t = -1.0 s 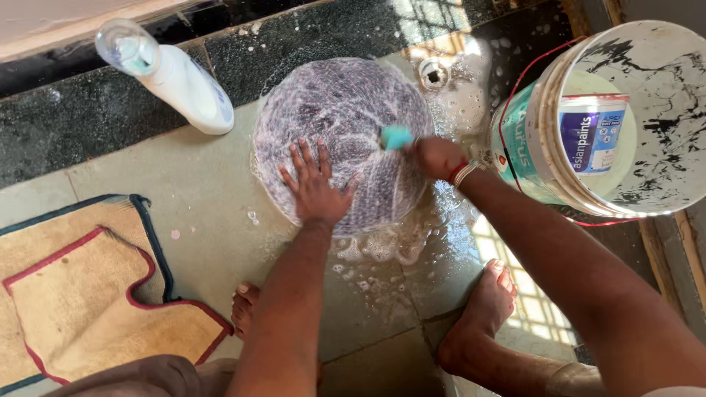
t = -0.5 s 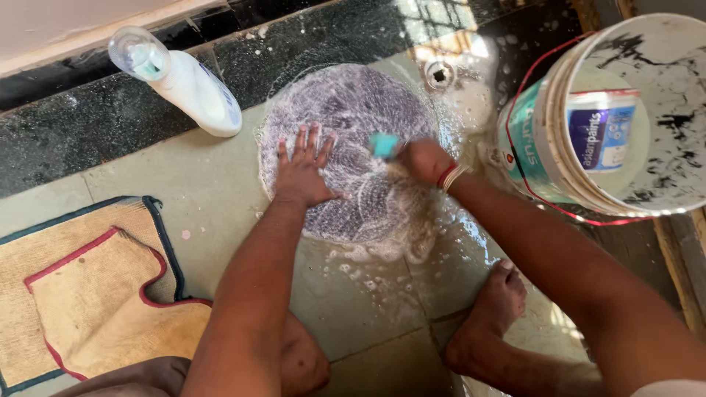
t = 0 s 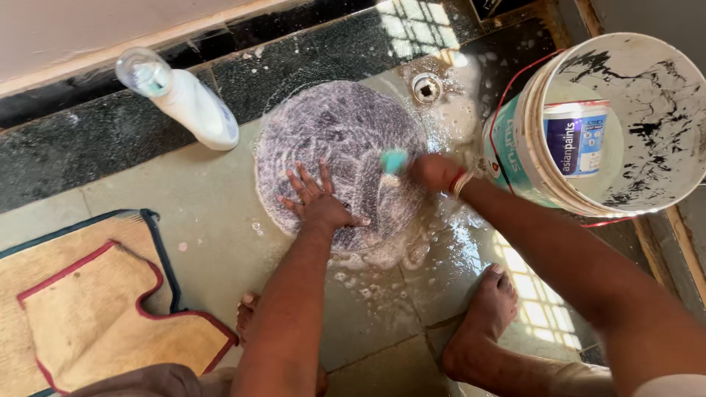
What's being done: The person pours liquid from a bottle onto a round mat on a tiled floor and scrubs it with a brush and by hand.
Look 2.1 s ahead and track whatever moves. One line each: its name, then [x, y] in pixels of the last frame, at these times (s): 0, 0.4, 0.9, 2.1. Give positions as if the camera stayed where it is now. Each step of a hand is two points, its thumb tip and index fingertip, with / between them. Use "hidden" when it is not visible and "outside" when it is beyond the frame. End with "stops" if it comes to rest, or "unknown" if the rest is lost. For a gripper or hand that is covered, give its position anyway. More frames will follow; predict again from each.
teal scrub brush: [395, 162] [400, 140] [404, 147] [403, 222]
left hand: [363, 224]/[319, 161] [354, 222]/[323, 152] [332, 223]/[332, 148] [331, 229]/[332, 151]
right hand: [410, 177]/[414, 178] [416, 167]/[423, 171] [413, 170]/[421, 183] [419, 223]/[432, 229]

